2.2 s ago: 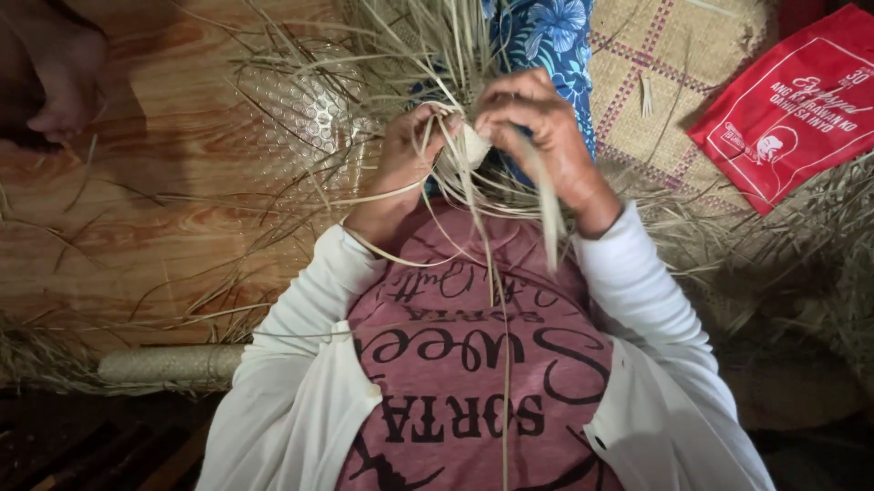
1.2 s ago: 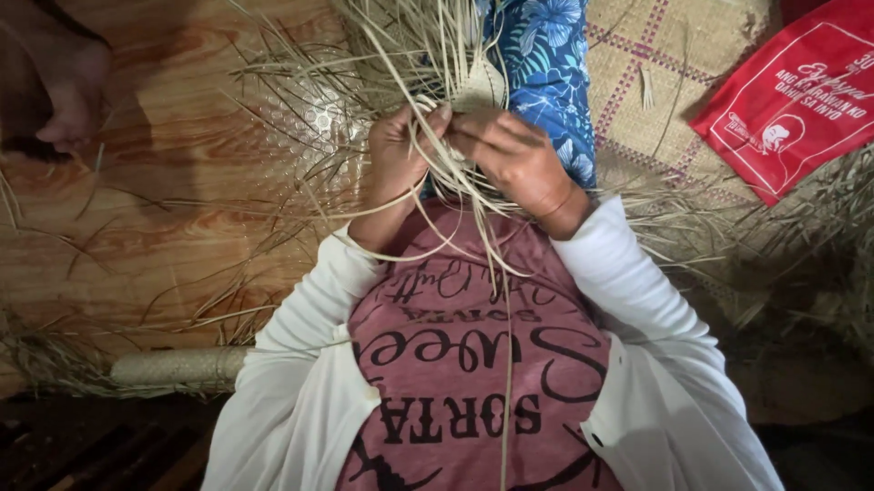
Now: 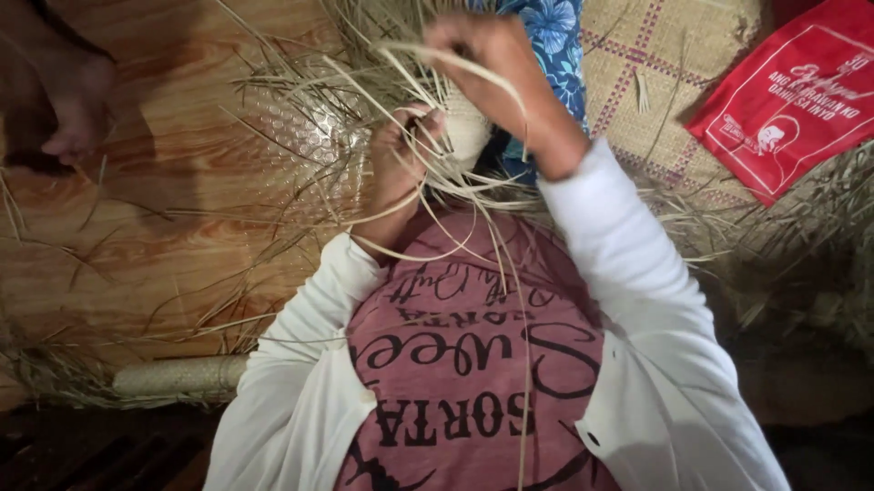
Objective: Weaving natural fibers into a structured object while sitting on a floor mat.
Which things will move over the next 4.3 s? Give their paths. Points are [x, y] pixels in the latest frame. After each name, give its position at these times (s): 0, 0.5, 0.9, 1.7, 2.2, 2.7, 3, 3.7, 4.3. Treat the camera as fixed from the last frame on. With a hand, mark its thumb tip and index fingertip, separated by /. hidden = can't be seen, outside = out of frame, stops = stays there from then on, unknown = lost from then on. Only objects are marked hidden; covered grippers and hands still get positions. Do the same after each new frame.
partly woven straw piece with loose strands: [462, 123] [460, 137] [457, 118] [464, 102] [449, 119] [461, 118] [467, 115] [427, 94] [451, 85]
left hand: [440, 127]/[431, 110] [441, 130]/[428, 106] [421, 120]/[420, 108] [424, 102]/[425, 105] [325, 43]/[325, 26] [253, 67]/[271, 60] [389, 140]/[341, 78] [385, 105]/[398, 87] [413, 136]/[418, 104]
right hand: [418, 58]/[420, 50] [435, 106]/[431, 98] [443, 133]/[448, 133] [438, 195]/[421, 140] [591, 240]/[557, 220] [771, 206]/[823, 199] [682, 111]/[674, 96] [408, 188]/[399, 160] [427, 156]/[434, 136]

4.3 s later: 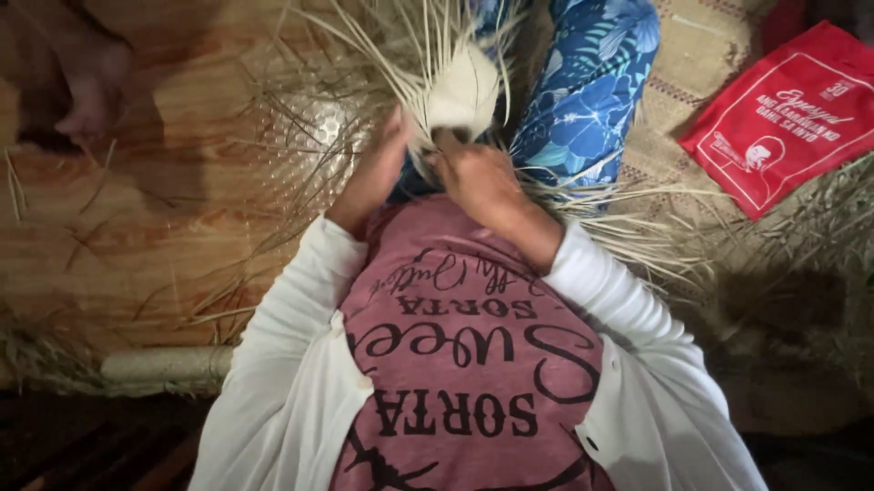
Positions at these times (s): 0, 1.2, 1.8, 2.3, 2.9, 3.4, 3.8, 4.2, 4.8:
partly woven straw piece with loose strands: [462, 89] [525, 94] [524, 87] [522, 83] [481, 101] [476, 99] [486, 110] [500, 109] [474, 116]
left hand: [422, 135]/[429, 104] [515, 101]/[494, 107] [525, 86]/[506, 96] [477, 142]/[507, 90] [448, 128]/[436, 108] [442, 132]/[440, 117] [468, 152]/[467, 135] [473, 156]/[475, 138] [455, 125]/[449, 110]
right hand: [434, 155]/[442, 136] [491, 124]/[548, 90] [499, 129]/[563, 73] [522, 153]/[553, 75] [479, 193]/[455, 149] [480, 202]/[460, 154] [595, 240]/[602, 173] [471, 211]/[473, 181] [498, 119]/[477, 107]

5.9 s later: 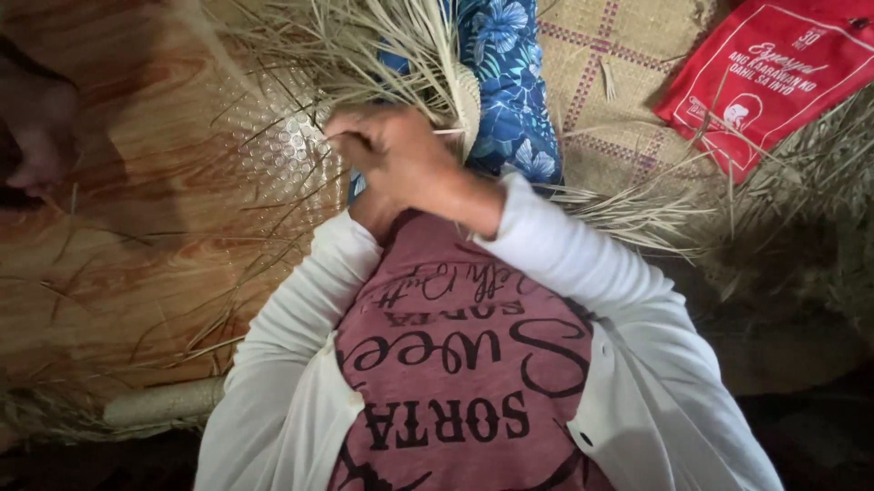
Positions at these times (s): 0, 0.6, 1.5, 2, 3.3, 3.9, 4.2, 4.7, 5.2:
partly woven straw piece with loose strands: [462, 112] [459, 111] [452, 127] [452, 128] [452, 115] [442, 116] [434, 126] [433, 138] [438, 140]
left hand: [455, 121]/[451, 118] [442, 120]/[436, 113] [442, 126]/[443, 116] [446, 126]/[448, 114] [428, 149]/[418, 144] [409, 133]/[408, 144] [411, 138]/[411, 137] [414, 145]/[414, 137] [425, 146]/[429, 143]
right hand: [343, 142]/[325, 137] [325, 186]/[325, 202] [451, 92]/[438, 90] [449, 94]/[436, 88] [474, 77]/[478, 58] [460, 157]/[468, 113] [439, 159]/[431, 121] [417, 133]/[411, 126] [419, 126]/[414, 125]

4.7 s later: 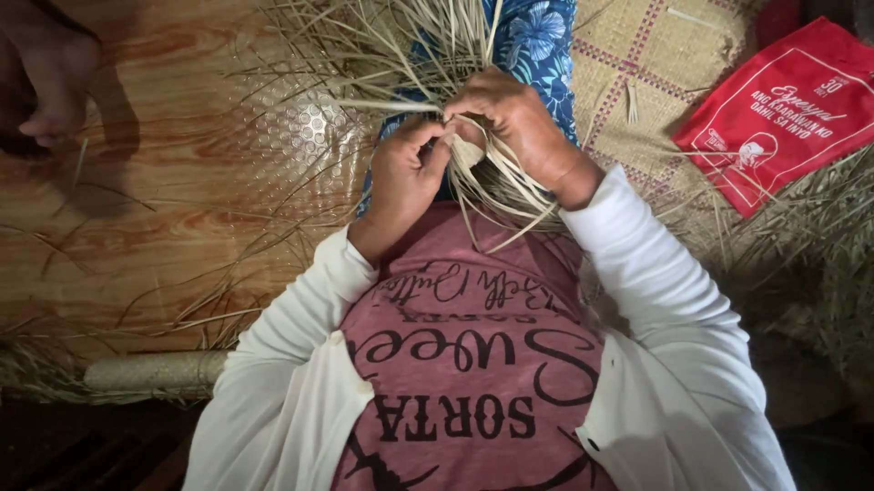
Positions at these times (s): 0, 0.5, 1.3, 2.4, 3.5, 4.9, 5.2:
left hand: [447, 141]/[447, 133] [455, 144]/[459, 141] [455, 133]/[450, 123] [456, 129]/[450, 106] [464, 128]/[461, 119] [470, 134]/[454, 108] [440, 143]/[441, 148]
right hand: [452, 129]/[447, 122] [454, 123]/[450, 121] [451, 114]/[450, 109] [460, 107]/[450, 95] [467, 119]/[462, 112] [476, 119]/[467, 106] [480, 142]/[471, 135]

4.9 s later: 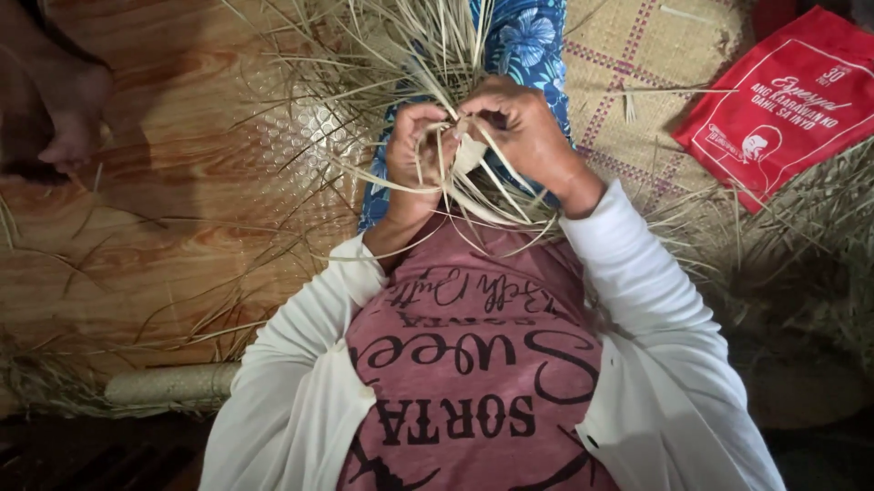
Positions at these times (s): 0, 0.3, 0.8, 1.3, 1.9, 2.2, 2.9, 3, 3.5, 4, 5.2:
partly woven straw piece with loose strands: [468, 142] [466, 145] [467, 143] [469, 141] [471, 120] [468, 134] [465, 135] [466, 136] [466, 135] [477, 109] [472, 122]
left hand: [463, 142]/[445, 118] [434, 152]/[436, 157] [455, 139]/[450, 121] [459, 141]/[455, 114] [451, 139]/[447, 136] [442, 133]/[440, 124] [439, 126]/[427, 125] [441, 128]/[439, 118] [446, 125]/[440, 121] [440, 111]/[433, 119] [406, 164]/[386, 141]
right hand: [468, 127]/[459, 115] [473, 149]/[463, 143] [461, 100]/[453, 92] [457, 108]/[451, 102] [465, 151]/[454, 152] [426, 86]/[408, 67] [453, 99]/[454, 97] [453, 96]/[452, 95] [456, 86]/[455, 93] [452, 195]/[447, 132] [582, 168]/[589, 123]

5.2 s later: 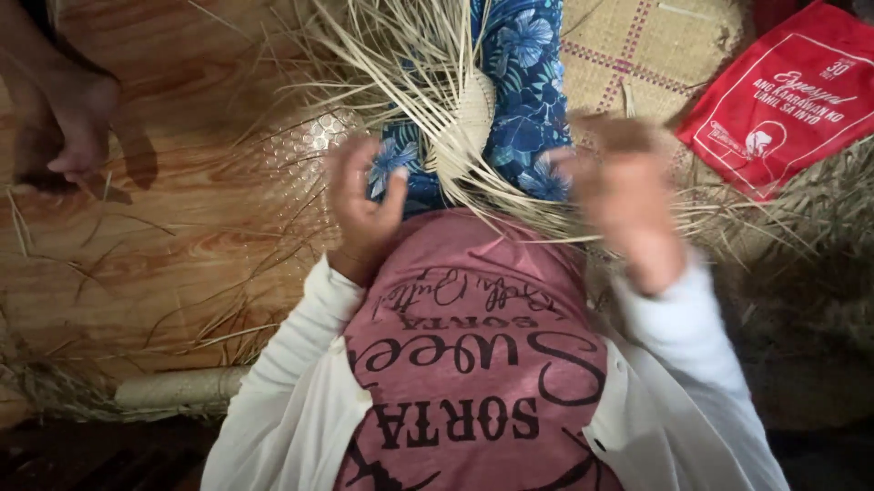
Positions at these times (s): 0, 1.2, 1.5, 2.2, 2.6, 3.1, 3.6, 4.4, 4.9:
partly woven straw piece with loose strands: [466, 123] [459, 130] [455, 138] [462, 128] [470, 128] [471, 123] [472, 126] [466, 132] [462, 136]
left hand: [401, 165]/[380, 142] [444, 157]/[430, 133] [450, 151]/[434, 129] [448, 146]/[451, 139] [454, 149]/[458, 143] [451, 152]/[443, 150] [466, 159]/[460, 142] [274, 174]/[188, 174] [432, 161]/[431, 160]
right hand: [575, 166]/[581, 122] [477, 150]/[468, 148] [458, 144]/[443, 131] [666, 82]/[653, 88] [486, 160]/[490, 137] [365, 179]/[359, 180] [307, 235]/[302, 244] [623, 152]/[622, 148] [473, 166]/[484, 149]

